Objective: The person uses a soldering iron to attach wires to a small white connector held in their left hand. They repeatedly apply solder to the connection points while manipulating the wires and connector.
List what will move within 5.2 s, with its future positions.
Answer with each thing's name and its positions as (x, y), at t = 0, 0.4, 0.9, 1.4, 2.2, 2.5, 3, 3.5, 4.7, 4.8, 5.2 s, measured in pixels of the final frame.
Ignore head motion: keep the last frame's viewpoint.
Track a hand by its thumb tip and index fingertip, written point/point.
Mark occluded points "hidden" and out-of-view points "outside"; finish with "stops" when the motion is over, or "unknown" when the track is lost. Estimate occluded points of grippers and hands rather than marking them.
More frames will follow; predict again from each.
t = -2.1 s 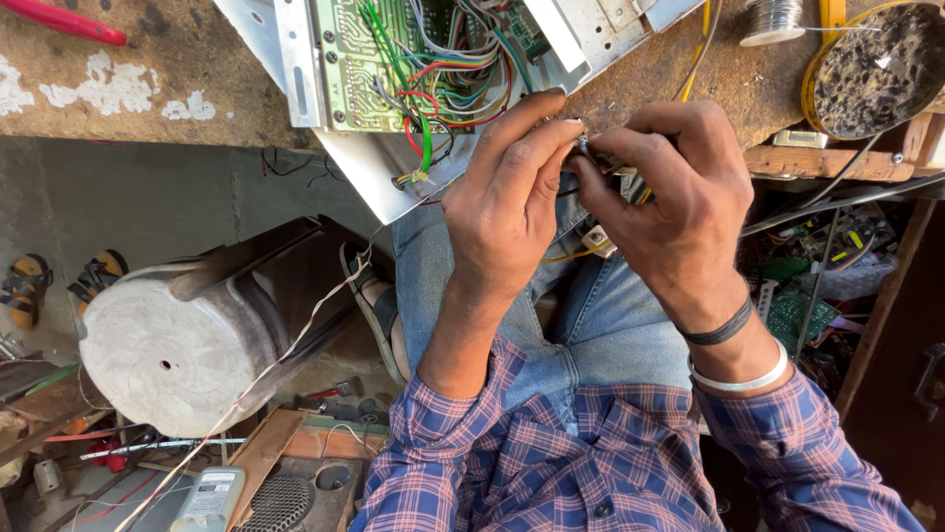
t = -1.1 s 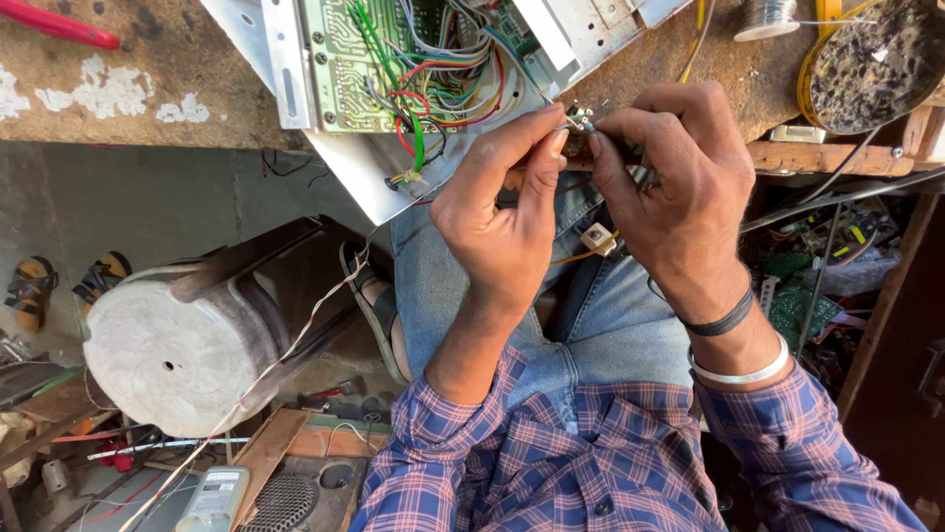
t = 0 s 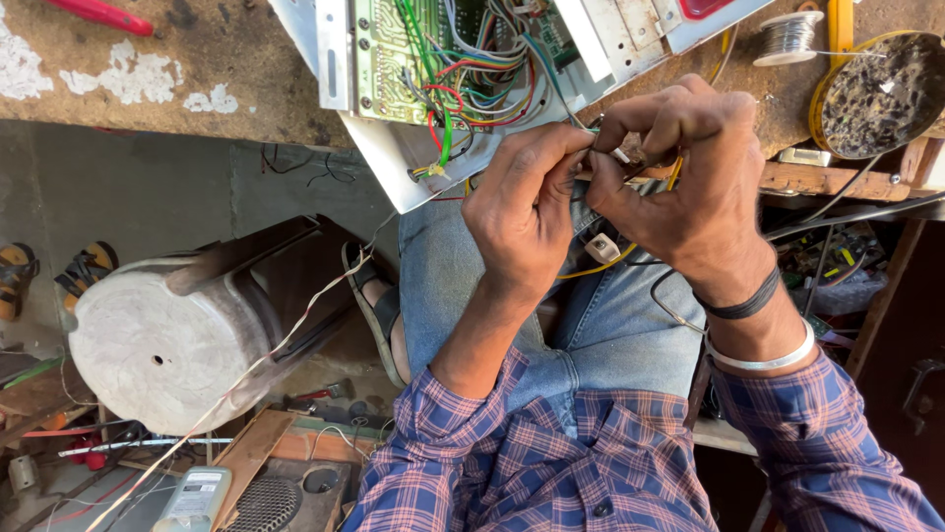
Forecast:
small metal connector (potentiometer) with wires: (598, 136) (587, 135) (578, 133) (584, 141) (579, 146) (582, 144) (591, 142) (592, 145) (582, 133) (581, 129) (611, 119)
left hand: (578, 146)/(575, 129) (571, 144)/(564, 130) (565, 145)/(557, 132) (564, 146)/(554, 138) (566, 152)/(556, 140) (562, 145)/(555, 135) (570, 152)/(561, 144) (574, 150)/(562, 140) (569, 154)/(553, 140) (559, 154)/(551, 143) (573, 137)/(561, 124)
right hand: (604, 146)/(663, 134) (589, 144)/(627, 132) (576, 146)/(606, 124) (599, 158)/(660, 110) (578, 152)/(629, 126) (605, 157)/(624, 140) (605, 169)/(634, 134) (617, 147)/(629, 140) (577, 158)/(597, 132) (571, 157)/(593, 129) (594, 157)/(628, 123)

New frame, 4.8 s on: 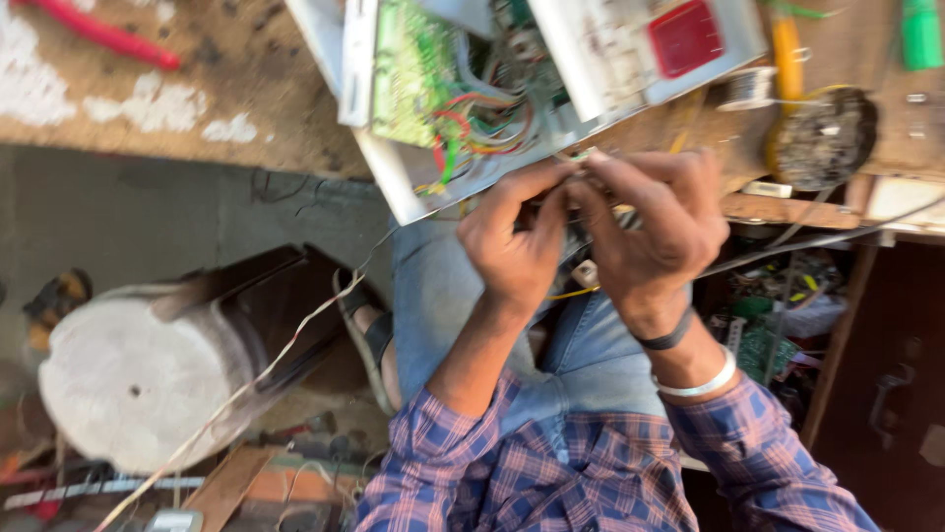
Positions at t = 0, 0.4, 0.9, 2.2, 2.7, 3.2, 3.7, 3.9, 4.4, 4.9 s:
small metal connector (potentiometer) with wires: (582, 158) (609, 150) (615, 148) (588, 147) (574, 171) (590, 174) (587, 169) (588, 169) (592, 185) (577, 153)
left hand: (561, 180)/(554, 170) (573, 165)/(563, 153) (577, 169)/(567, 156) (571, 167)/(564, 153) (569, 181)/(554, 169) (572, 186)/(564, 172) (571, 188)/(566, 169) (574, 187)/(568, 169) (570, 192)/(567, 175) (567, 183)/(553, 155)
right hand: (572, 183)/(594, 158) (595, 183)/(627, 154) (608, 182)/(630, 161) (584, 174)/(603, 156) (581, 178)/(583, 172) (619, 179)/(628, 165) (582, 196)/(599, 178) (578, 193)/(600, 178) (576, 207)/(597, 175) (575, 206)/(597, 179)

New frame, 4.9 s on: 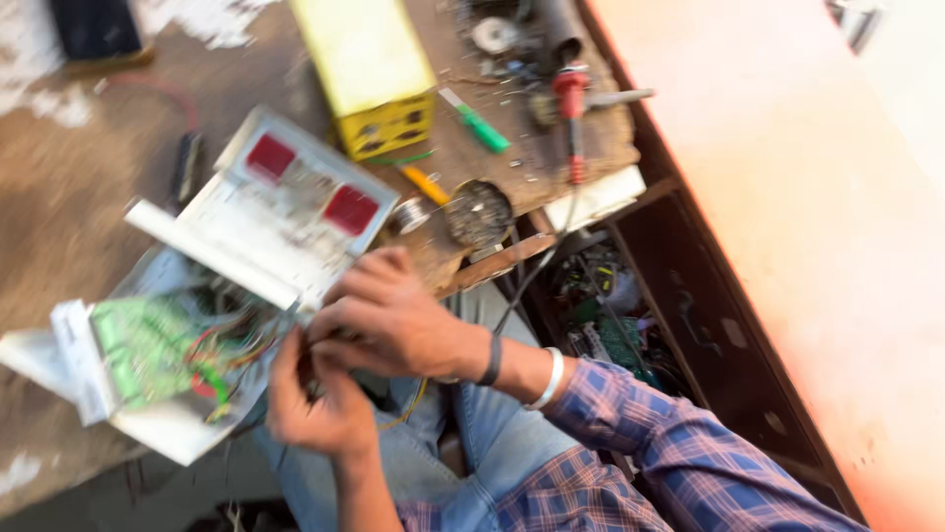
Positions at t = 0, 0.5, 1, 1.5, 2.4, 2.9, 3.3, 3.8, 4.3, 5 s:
small metal connector (potentiometer) with wires: (306, 318) (320, 314) (334, 309) (326, 318) hidden hidden hidden hidden hidden (309, 348)
round yellow flux tin: (478, 214) (478, 214) (478, 214) (487, 199) (352, 337) (344, 357) (338, 357) (326, 361) (316, 364) (496, 201)
right hand: (326, 354)/(321, 330) (336, 348)/(324, 327) (407, 296)/(395, 251) (499, 237)/(512, 179) (378, 384)/(371, 256) (394, 406)/(364, 246) (391, 403)/(348, 240) (390, 406)/(339, 243) (381, 409)/(327, 238) (520, 254)/(518, 190)

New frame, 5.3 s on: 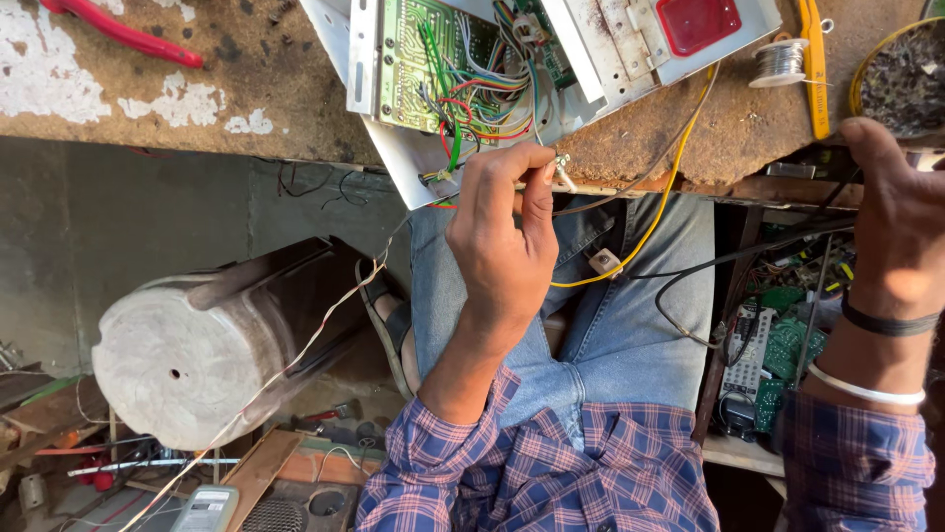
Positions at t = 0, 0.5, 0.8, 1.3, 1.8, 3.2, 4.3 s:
small metal connector (potentiometer) with wires: (563, 166) (561, 162) (569, 159) (586, 158) (594, 161) stops
round yellow flux tin: (908, 81) (897, 98) stops
left hand: (548, 163)/(540, 154) (532, 169)/(524, 158) (543, 167)/(534, 158) (560, 180)/(552, 164) (567, 169)/(559, 159) stops
right hand: (857, 145)/(872, 116) (579, 195)/(605, 174) (590, 179)/(604, 176) (601, 183)/(619, 180) (603, 178)/(627, 176) (622, 165)/(636, 165) (613, 162)/(639, 156)

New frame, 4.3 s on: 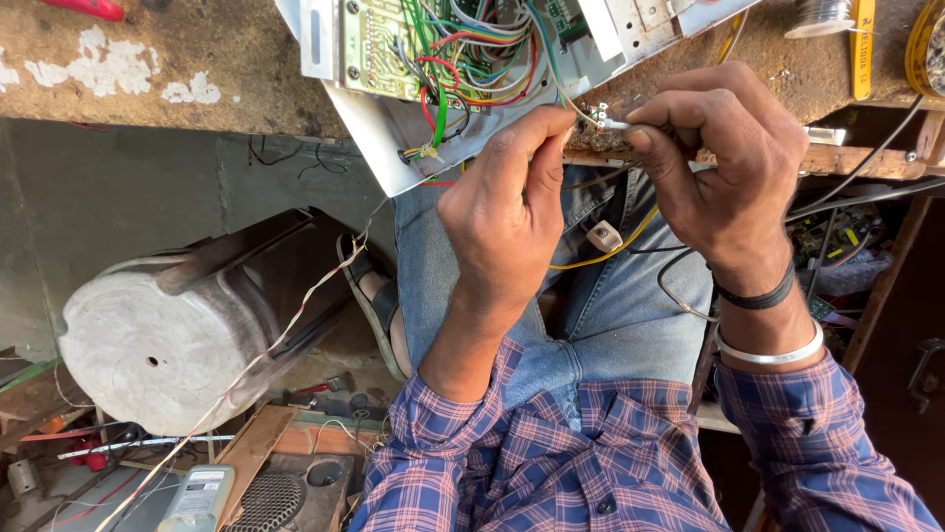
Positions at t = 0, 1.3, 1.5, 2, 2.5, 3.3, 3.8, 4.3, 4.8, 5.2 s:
small metal connector (potentiometer) with wires: (604, 121) (597, 125) (599, 125) (594, 128) (585, 126) (590, 117) (589, 122) (597, 132) (603, 136) (596, 132)
left hand: (567, 130)/(555, 113) (567, 138)/(558, 124) (569, 135)/(559, 121) (567, 141)/(566, 120) (578, 145)/(559, 119) (588, 134)/(564, 106) (588, 135)/(568, 109) (599, 149)/(576, 122) (596, 147)/(582, 123) (584, 146)/(568, 124)
right hand: (618, 124)/(649, 117) (616, 131)/(645, 120) (617, 132)/(646, 121) (613, 135)/(641, 122) (600, 134)/(628, 120) outside outside outside outside outside

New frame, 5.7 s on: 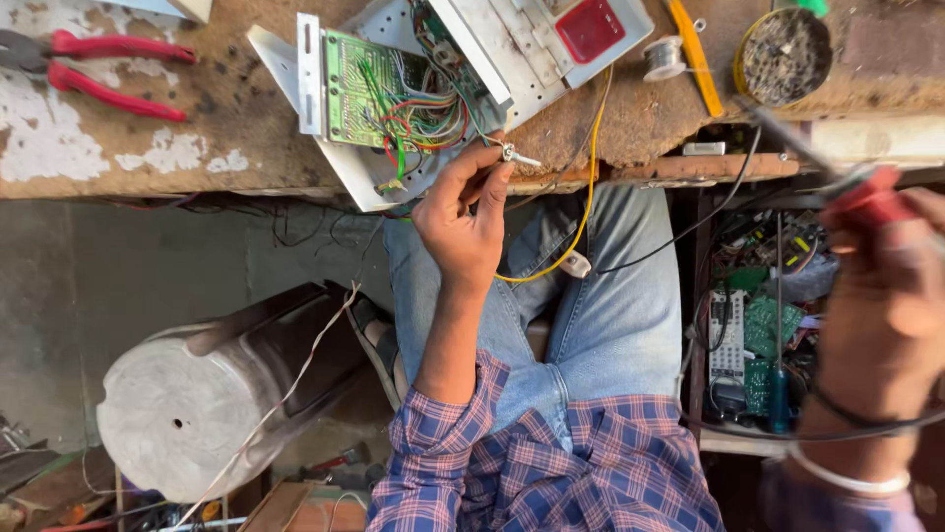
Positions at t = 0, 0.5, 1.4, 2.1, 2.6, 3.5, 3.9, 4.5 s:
red-handled soldering iron: (867, 197) (860, 171) (834, 166) (836, 167) (779, 210) (662, 231) stops
right hand: (900, 235)/(900, 217) (877, 205)/(884, 192) (864, 194)/(855, 187) (880, 193)/(852, 186) (836, 239)/(792, 226) (682, 277)/(707, 249) (675, 271)/(704, 247) (674, 275)/(701, 249)

